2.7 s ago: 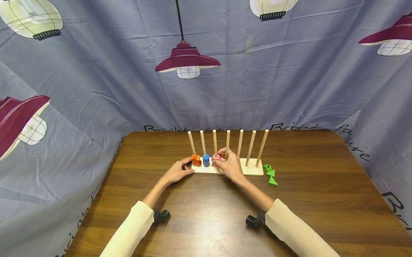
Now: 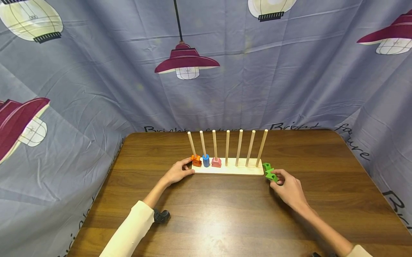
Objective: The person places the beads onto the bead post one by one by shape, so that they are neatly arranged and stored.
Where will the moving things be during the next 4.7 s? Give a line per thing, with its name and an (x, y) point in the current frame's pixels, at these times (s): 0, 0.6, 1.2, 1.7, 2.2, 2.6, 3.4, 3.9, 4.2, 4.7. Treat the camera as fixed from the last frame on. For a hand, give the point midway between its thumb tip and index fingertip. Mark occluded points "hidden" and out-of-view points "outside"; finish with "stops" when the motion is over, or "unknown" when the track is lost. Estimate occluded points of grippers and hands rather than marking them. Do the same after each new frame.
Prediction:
green triangular bead: (273, 178) (257, 151) (233, 129) (227, 130) (228, 131) (227, 132) (227, 153) (227, 162) stops
right hand: (277, 178) (264, 152) (238, 129) (232, 130) (232, 130) (233, 131) (232, 153) (232, 163) (232, 163) (248, 167)

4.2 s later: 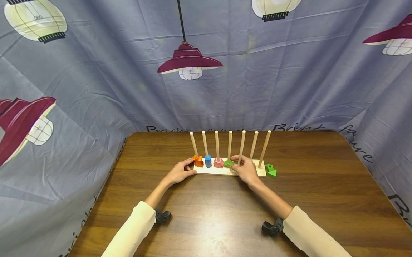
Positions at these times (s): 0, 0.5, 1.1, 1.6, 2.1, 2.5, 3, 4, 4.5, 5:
green triangular bead: (272, 173) (272, 173) (272, 173) (271, 173) (271, 173) (272, 170) (266, 149) (233, 129) (230, 131) (230, 135)
right hand: (234, 164) (251, 168) (279, 173) (276, 173) (275, 174) (277, 170) (274, 152) (239, 129) (235, 131) (235, 135)

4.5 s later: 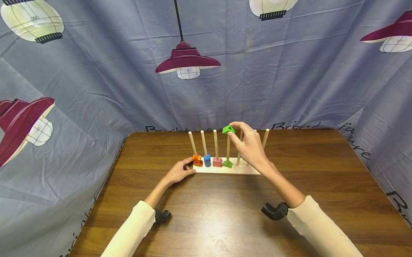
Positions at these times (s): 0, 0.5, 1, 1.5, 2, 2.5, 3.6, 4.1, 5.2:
green triangular bead: (229, 130) (229, 134) (228, 159) stops
green triangular bead: (268, 165) (268, 165) (268, 165) (268, 165) (268, 166) (267, 165) (272, 161) (281, 136) (232, 129)
right hand: (233, 130) (234, 134) (233, 159) (245, 165) (278, 164) (272, 165) (279, 161) (288, 138) (237, 129)

